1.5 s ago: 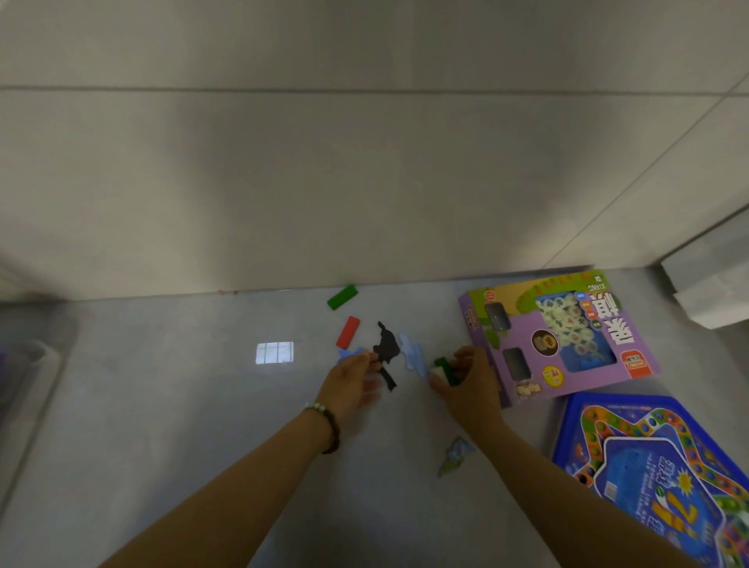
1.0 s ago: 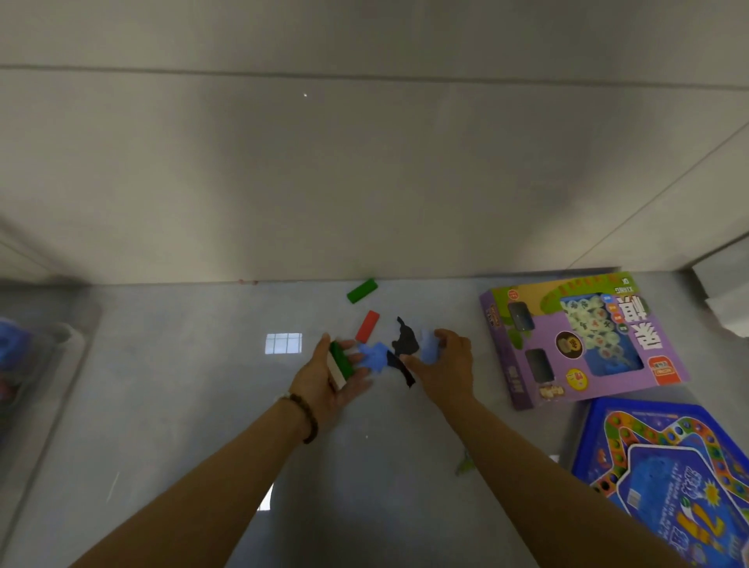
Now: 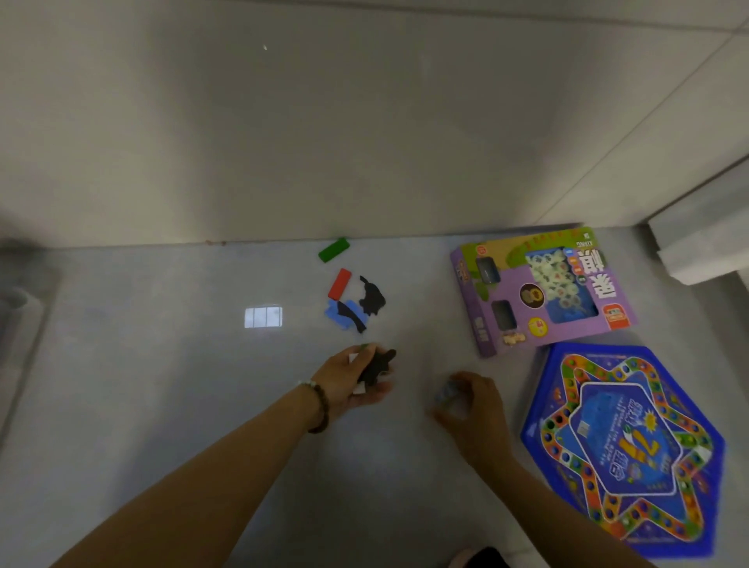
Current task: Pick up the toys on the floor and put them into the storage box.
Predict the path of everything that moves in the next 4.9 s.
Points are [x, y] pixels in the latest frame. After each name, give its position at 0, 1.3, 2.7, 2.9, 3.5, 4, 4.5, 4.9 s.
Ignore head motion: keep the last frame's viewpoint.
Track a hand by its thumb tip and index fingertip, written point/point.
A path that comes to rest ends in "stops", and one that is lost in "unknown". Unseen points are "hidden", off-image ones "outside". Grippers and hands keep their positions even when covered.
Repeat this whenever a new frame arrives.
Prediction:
light blue flat puzzle piece: [377, 365] [283, 337] hidden hidden hidden hidden hidden hidden
green and blue flat puzzle piece: [447, 396] [258, 324] [302, 341] hidden hidden hidden hidden hidden
bunch of black and blue puzzle pieces: [357, 307] [353, 320] [324, 327] [308, 325] [251, 304] [78, 241] hidden hidden
red rectangular block: [339, 283] [339, 283] [339, 283] [339, 283] [334, 247] [133, 185] outside hidden
green rectangular block: [334, 249] [334, 249] [334, 249] [334, 249] [250, 226] [114, 188] outside hidden
clear plastic storage box: [9, 334] [9, 334] [9, 334] [9, 334] [9, 334] [9, 334] [9, 334] outside
left hand: [370, 346]/[384, 351] [272, 313]/[290, 312] [297, 301]/[339, 315] [313, 308]/[321, 308] [253, 287]/[260, 284] [73, 210]/[94, 217] unknown
right hand: [429, 411]/[449, 380] [333, 325]/[367, 295] [329, 319]/[340, 306] [341, 281]/[361, 263] [312, 252]/[338, 240] [92, 204]/[121, 165] outside outside

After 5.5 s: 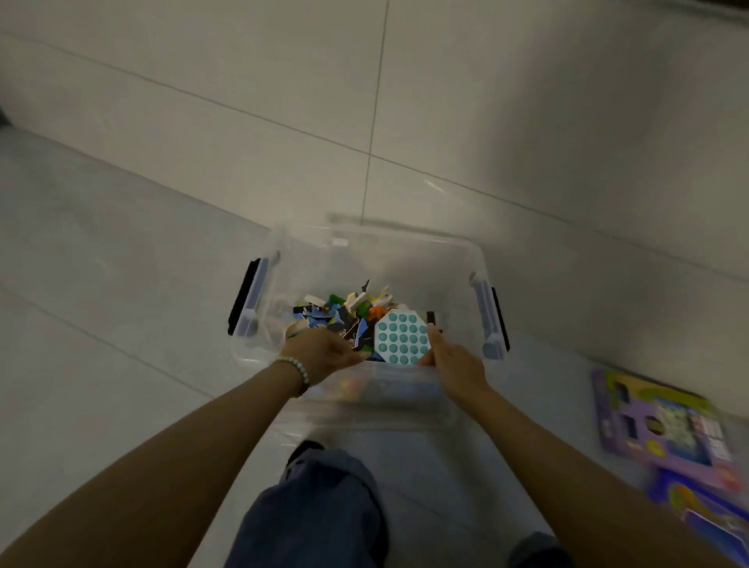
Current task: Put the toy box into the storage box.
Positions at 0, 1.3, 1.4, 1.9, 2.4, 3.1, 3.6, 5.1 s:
clear plastic storage box: [370, 322] [387, 344] stops
blue hexagonal game box: [702, 521] [702, 521] [702, 521] outside outside [411, 302] [395, 337] hidden
left hand: [364, 351]/[339, 370] [676, 441]/[642, 441] [673, 460]/[641, 461] [695, 526]/[656, 525] outside/[729, 300] [360, 264]/[355, 260] [377, 305]/[341, 287] [624, 431]/[599, 399]
right hand: [428, 326]/[415, 362] outside outside outside outside [472, 305]/[485, 301] [425, 334]/[460, 336] [712, 479]/[740, 468]

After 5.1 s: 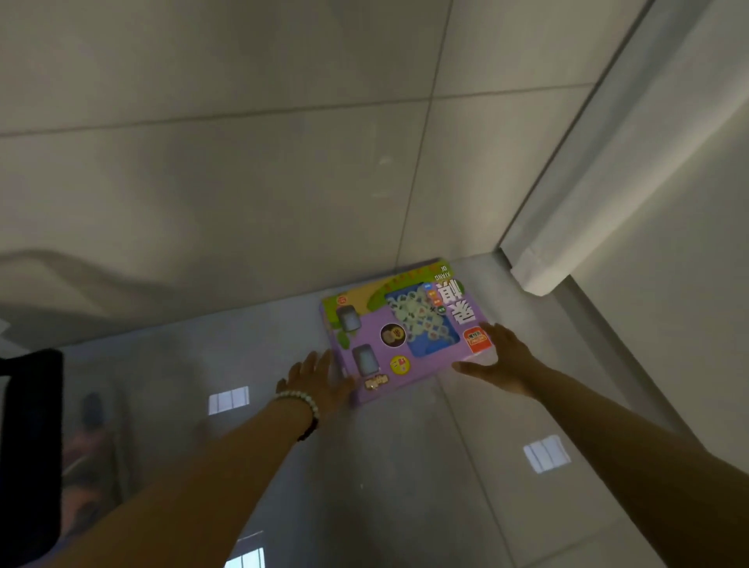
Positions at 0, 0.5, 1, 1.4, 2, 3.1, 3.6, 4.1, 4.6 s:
clear plastic storage box: [35, 468] [35, 468] [35, 468] [35, 468] [35, 468] [82, 401] [392, 371] [395, 401] [409, 379]
purple chess game box: [406, 328] [399, 335] [44, 209] outside outside [396, 417] stops
left hand: [353, 374]/[326, 344] [340, 348]/[330, 328] outside unknown
right hand: [451, 365]/[477, 322] [448, 365]/[482, 356] outside unknown

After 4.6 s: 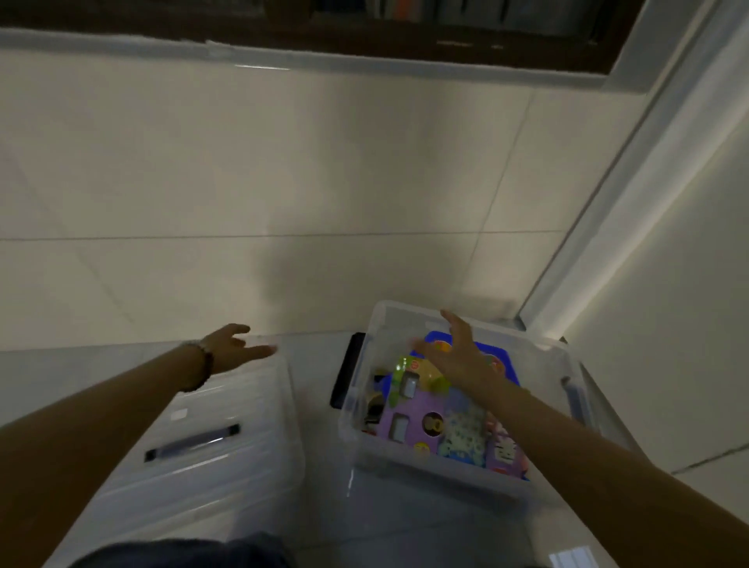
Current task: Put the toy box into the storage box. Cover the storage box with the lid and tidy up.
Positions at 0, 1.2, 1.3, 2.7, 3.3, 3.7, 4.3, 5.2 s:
clear plastic lid with black handle: [193, 445] [193, 445] [193, 445] [529, 368] [501, 363] [478, 363] [459, 384] [442, 429]
left hand: [275, 347]/[248, 329] [104, 466]/[41, 463] [69, 441]/[12, 442] [407, 242]/[372, 200] [386, 273]/[382, 304] [371, 333]/[361, 340] [366, 361]/[356, 374] [511, 458]/[499, 415]
right hand: [410, 339]/[439, 311] [240, 407]/[277, 391] [232, 378]/[263, 374] outside [696, 410]/[684, 400] [618, 403]/[616, 403] [578, 417]/[576, 416] [583, 471]/[590, 487]

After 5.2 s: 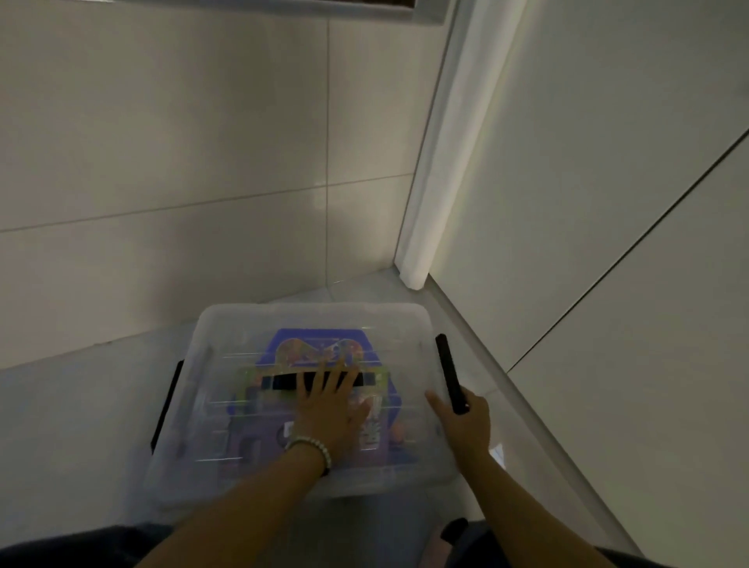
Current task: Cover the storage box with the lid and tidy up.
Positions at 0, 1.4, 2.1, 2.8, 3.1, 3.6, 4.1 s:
clear plastic storage box: [310, 408] [310, 408] [310, 408] [330, 350] [356, 251] [368, 254] [367, 263]
clear plastic lid with black handle: [314, 386] [320, 388] [319, 387] [334, 336] [359, 245] [368, 251] [367, 258]
left hand: [365, 396]/[356, 360] [194, 407]/[166, 394] [226, 406]/[169, 371] [245, 333]/[212, 326] [283, 252]/[238, 245] [311, 260]/[265, 254] [318, 273]/[266, 263]
right hand: [422, 390]/[436, 401] [252, 417]/[269, 371] [354, 362]/[398, 316] [417, 323]/[433, 318] [433, 224]/[447, 225] [427, 232]/[438, 227] [410, 260]/[421, 245]

